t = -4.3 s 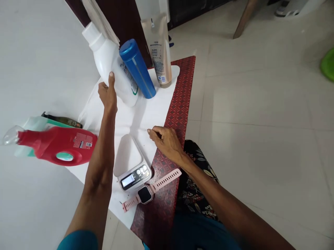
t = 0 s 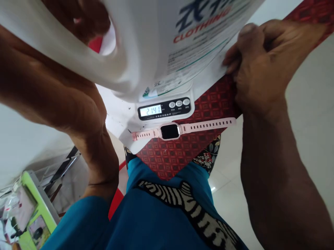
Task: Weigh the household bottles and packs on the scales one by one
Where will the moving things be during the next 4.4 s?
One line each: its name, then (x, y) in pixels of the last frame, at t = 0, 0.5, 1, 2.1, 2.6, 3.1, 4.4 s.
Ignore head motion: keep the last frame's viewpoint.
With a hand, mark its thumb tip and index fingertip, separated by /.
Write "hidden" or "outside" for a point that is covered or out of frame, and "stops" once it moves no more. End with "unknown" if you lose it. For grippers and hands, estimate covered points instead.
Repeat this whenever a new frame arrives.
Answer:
right hand: (242, 28)/(226, 60) (245, 16)/(228, 54) (249, 13)/(228, 51) outside/(229, 50) unknown

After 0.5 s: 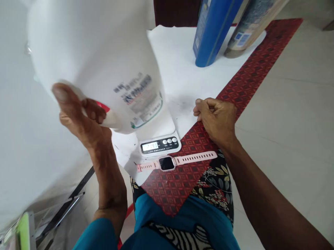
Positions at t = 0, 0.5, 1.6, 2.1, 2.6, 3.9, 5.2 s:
white detergent jug: (102, 62) (78, 79) (102, 68) (104, 72) stops
blue shampoo bottle: (214, 29) (214, 29) (214, 29) (211, 32) (208, 35) (135, 106) hidden
left hand: (51, 82)/(74, 88) (53, 83)/(66, 112) (117, 86)/(108, 88) (137, 89)/(148, 95) (146, 89)/(149, 97) (149, 94)/(148, 101) (150, 92)/(149, 100)

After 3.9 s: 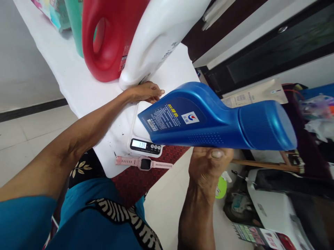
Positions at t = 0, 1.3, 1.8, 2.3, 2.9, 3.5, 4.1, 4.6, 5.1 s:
blue shampoo bottle: (206, 118) hidden outside stops
beige conditioner tube: (256, 94) (256, 94) (256, 94) (249, 96) (254, 99) (218, 94) (219, 93) (251, 83) (203, 36)
left hand: (167, 94)/(160, 98) (169, 93)/(158, 97) (173, 92)/(160, 96) (172, 93)/(160, 97) (164, 96)/(160, 98) (166, 98)/(160, 99) (168, 101)/(163, 98) (164, 96)/(160, 98) (165, 96)/(160, 98)

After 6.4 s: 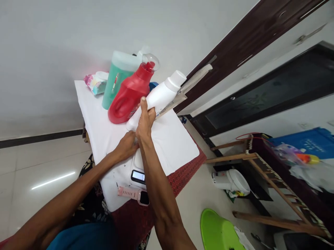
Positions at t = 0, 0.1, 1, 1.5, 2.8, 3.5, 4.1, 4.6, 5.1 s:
white detergent jug: hidden hidden (202, 129) (197, 148) (198, 141) (228, 144) (228, 141) stops
left hand: (140, 143)/(140, 141) (134, 144)/(134, 144) (131, 143)/(123, 149) (131, 142)/(123, 148) (149, 125)/(143, 130) (153, 126)/(144, 131) (151, 126)/(143, 132) (138, 94)/(123, 87) (140, 100)/(123, 108)

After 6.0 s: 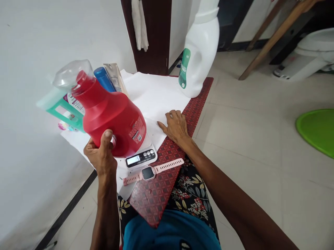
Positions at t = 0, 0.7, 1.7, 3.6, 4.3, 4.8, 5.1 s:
red detergent jug: (112, 119) (109, 119) (160, 66) (171, 67) stops
beige conditioner tube: (116, 78) (116, 78) (116, 78) hidden (119, 115) (117, 115) (115, 112)
left hand: (108, 128)/(101, 145) (92, 126)/(103, 138) (162, 53)/(158, 74) unknown

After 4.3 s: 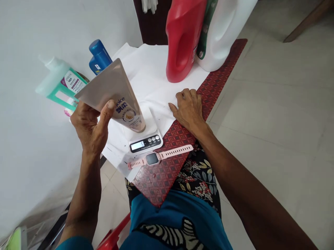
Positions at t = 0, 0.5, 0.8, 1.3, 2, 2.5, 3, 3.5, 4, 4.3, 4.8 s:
blue shampoo bottle: (100, 58) (100, 58) (100, 58) (100, 58) (100, 58) (108, 65) (109, 67) (110, 70) (106, 87) (120, 101) (120, 102)
beige conditioner tube: (114, 97) (113, 97) (113, 94) (139, 33) (158, 26) (159, 29) stops
left hand: (114, 102)/(106, 103) (122, 121)/(111, 104) (139, 118)/(132, 116) (157, 51)/(148, 57) (159, 58)/(151, 51) (111, 60)/(85, 60) unknown

